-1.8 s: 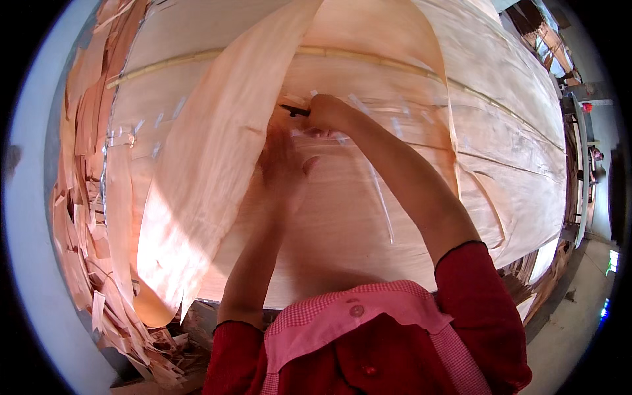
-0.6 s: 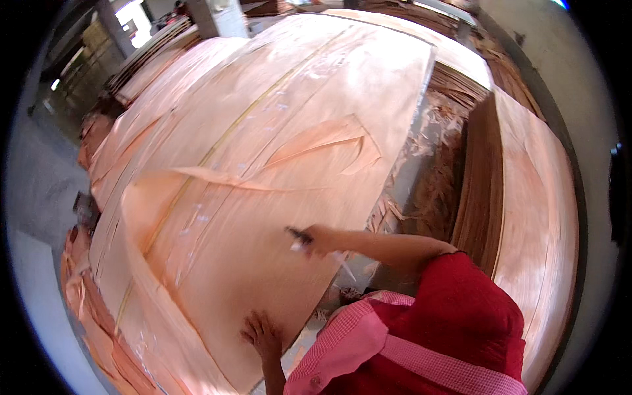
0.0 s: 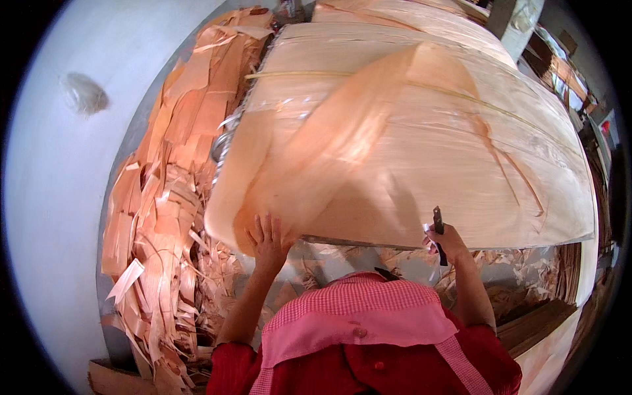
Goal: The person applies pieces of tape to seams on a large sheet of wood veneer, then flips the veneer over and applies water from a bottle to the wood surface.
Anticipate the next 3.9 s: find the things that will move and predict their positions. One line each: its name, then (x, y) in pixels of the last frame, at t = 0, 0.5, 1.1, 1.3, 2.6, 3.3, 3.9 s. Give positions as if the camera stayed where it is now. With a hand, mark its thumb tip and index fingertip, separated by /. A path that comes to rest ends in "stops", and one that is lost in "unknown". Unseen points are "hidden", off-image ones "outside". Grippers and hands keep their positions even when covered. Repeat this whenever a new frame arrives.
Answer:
black utility knife: (439, 235) (367, 221) (272, 188) (263, 206) (244, 79) (275, 45) (282, 23)
long loose veneer strip: (341, 133) (325, 147) (264, 157) (259, 162) (273, 64) (296, 36) (295, 10)
white tape strip: (431, 245) (357, 226) (254, 213) (248, 183) (237, 80) (268, 45) (288, 22)
left hand: (292, 242)/(277, 217) (193, 216)/(195, 204) (146, 129)/(141, 116) (165, 111)/(170, 103) (265, 28)/(270, 28) (297, 27)/(298, 30) (304, 20)/(316, 16)
right hand: (428, 232)/(426, 234) (353, 216)/(355, 217) (269, 178)/(273, 178) (264, 194)/(267, 191) (248, 74)/(249, 76) (280, 41)/(283, 45) (287, 21)/(287, 24)

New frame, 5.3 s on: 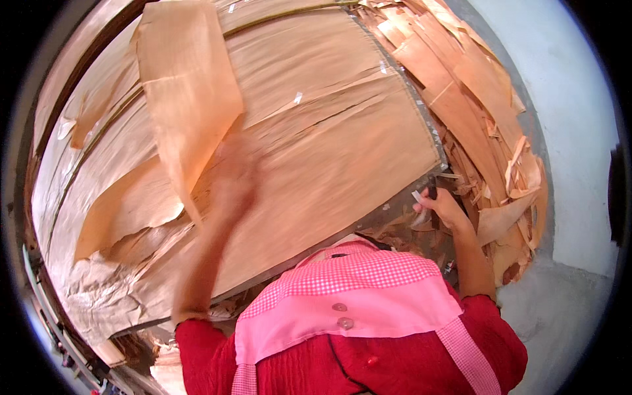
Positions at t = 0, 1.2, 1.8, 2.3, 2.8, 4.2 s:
black utility knife: (433, 200) (379, 103) (385, 112) (385, 118) (391, 113) (377, 90)
white tape strip: (420, 202) (390, 143) (390, 144) (390, 153) (397, 149) (387, 124)
left hand: (255, 171)/(246, 149) (351, 105)/(351, 99) (349, 106)/(352, 93) (361, 117)/(362, 104) (358, 116)/(359, 91) (333, 101)/(328, 84)
right hand: (421, 199)/(420, 198) (363, 97)/(363, 100) (370, 108)/(372, 115) (370, 111)/(370, 118) (377, 113)/(378, 116) (361, 89)/(359, 91)

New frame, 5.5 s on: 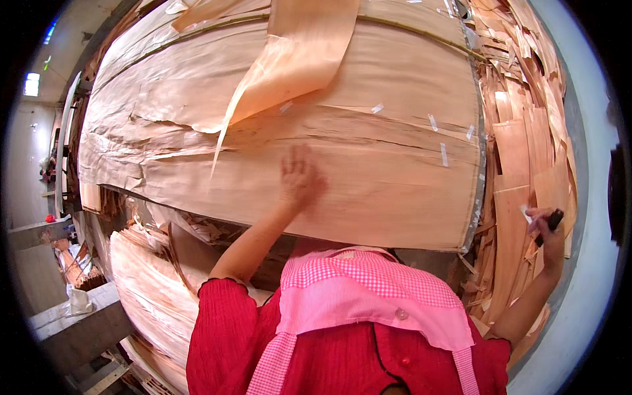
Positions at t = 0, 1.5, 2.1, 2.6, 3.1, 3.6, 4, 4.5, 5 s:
black utility knife: (549, 226) (342, 240) (209, 212) (144, 174) (143, 167) (135, 193) (149, 168) (147, 167) (152, 152)
long loose veneer strip: (311, 25) (268, 39) (219, 83) stops
white tape strip: (528, 217) hidden (207, 217) (144, 182) (142, 178) (135, 191) (146, 169) (144, 165) (151, 158)
left hand: (322, 175)/(316, 151) (221, 75)/(219, 75) (139, 184)/(132, 174) (136, 165)/(129, 151) (137, 172)/(135, 162) (136, 174)/(135, 162) (141, 166)/(138, 150) (141, 163)/(138, 148) (143, 164)/(143, 153)
right hand: (537, 218)/(536, 220) (331, 242)/(332, 238) (203, 217)/(209, 213) (138, 175)/(143, 175) (140, 171)/(143, 171) (133, 186)/(138, 188) (145, 160)/(148, 161) (142, 159)/(145, 160) (151, 156)/(154, 153)

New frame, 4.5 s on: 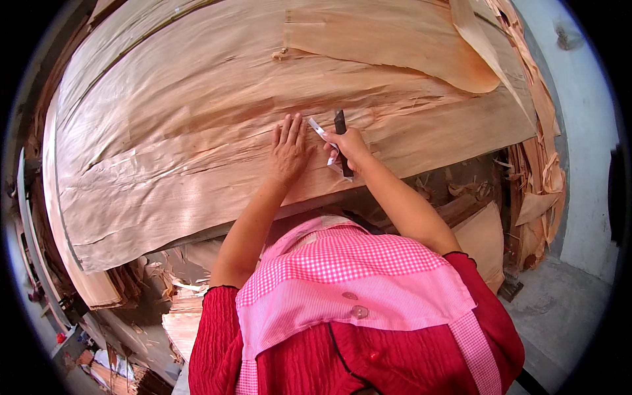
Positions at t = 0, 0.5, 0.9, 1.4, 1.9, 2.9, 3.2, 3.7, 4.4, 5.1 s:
black utility knife: (344, 144) (330, 122) (374, 153) (252, 181) (231, 173) (286, 160) (248, 152) (265, 135) (204, 198) (112, 164)
white tape strip: (329, 145) (330, 132) (353, 162) (238, 188) (234, 199) (285, 180) (242, 164) (274, 159) (196, 201) (111, 169)
left hand: (312, 147)/(305, 120) (314, 148)/(319, 127) (264, 177)/(261, 153) (214, 177)/(213, 161) (212, 189)/(213, 172) (226, 172)/(222, 151) (222, 166)/(217, 145) (227, 171)/(223, 148) (115, 175)/(103, 163) (101, 170)/(97, 157)
right hand: (324, 134)/(324, 137) (333, 128)/(336, 123) (356, 169)/(353, 166) (236, 186)/(233, 177) (223, 185)/(227, 185) (268, 161)/(273, 159) (230, 150)/(233, 152) (256, 146)/(259, 145) (192, 199)/(196, 190) (104, 161)/(108, 163)

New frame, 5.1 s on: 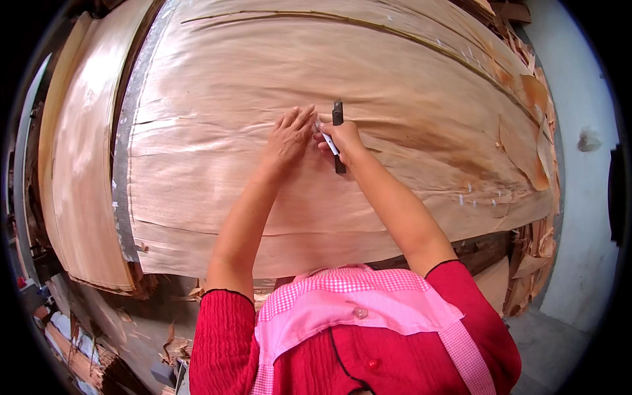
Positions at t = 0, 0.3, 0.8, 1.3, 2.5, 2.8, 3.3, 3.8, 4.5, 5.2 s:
black utility knife: (339, 136) (342, 154) (384, 181) (277, 248) (192, 175) (204, 135) (207, 134) (239, 116) (202, 106) (195, 270)
white tape strip: (329, 140) (322, 142) (365, 190) (243, 244) (142, 167) (157, 120) (164, 120) (179, 111) (163, 118) (164, 117)
left hand: (308, 132)/(311, 111) (310, 137)/(316, 120) (285, 262)/(294, 238) (242, 241)/(248, 226) (168, 127)/(167, 108) (172, 122)/(175, 114) (186, 134)/(195, 121) (183, 129)/(188, 117) (171, 126)/(173, 118) (116, 178)/(116, 171)
right hand: (321, 124)/(319, 128) (327, 140)/(324, 146) (363, 176)/(362, 177) (264, 237)/(262, 238) (180, 166)/(189, 158) (193, 120)/(202, 117) (198, 123)/(205, 119) (222, 115)/(227, 116) (198, 121)/(203, 122) (189, 250)/(198, 243)

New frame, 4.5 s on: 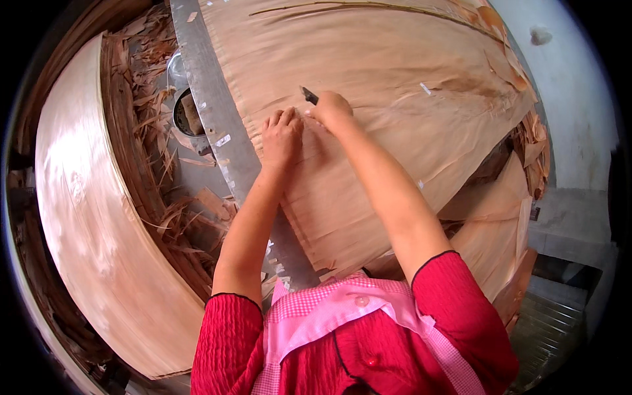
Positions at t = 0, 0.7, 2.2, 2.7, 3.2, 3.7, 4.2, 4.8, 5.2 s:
black utility knife: (313, 99) (395, 244) (224, 227) (187, 164) (169, 156) (199, 153) (190, 145) (159, 143) (315, 235)
white tape strip: hidden hidden (189, 185) (180, 178) (162, 157) (193, 139) (192, 110) (171, 119) (283, 246)
left hand: (300, 124)/(298, 115) (214, 227)/(212, 218) (172, 164)/(186, 159) (171, 156)/(172, 159) (176, 134)/(176, 135) (188, 134)/(187, 134) (164, 78)/(160, 79) (148, 141)/(155, 132) (288, 171)/(289, 139)
right hand: (314, 114)/(321, 113) (387, 228)/(383, 221) (211, 229)/(214, 213) (173, 168)/(178, 165) (167, 161)/(170, 168) (189, 157)/(194, 153) (199, 141)/(207, 127) (148, 145)/(157, 123) (294, 224)/(289, 227)

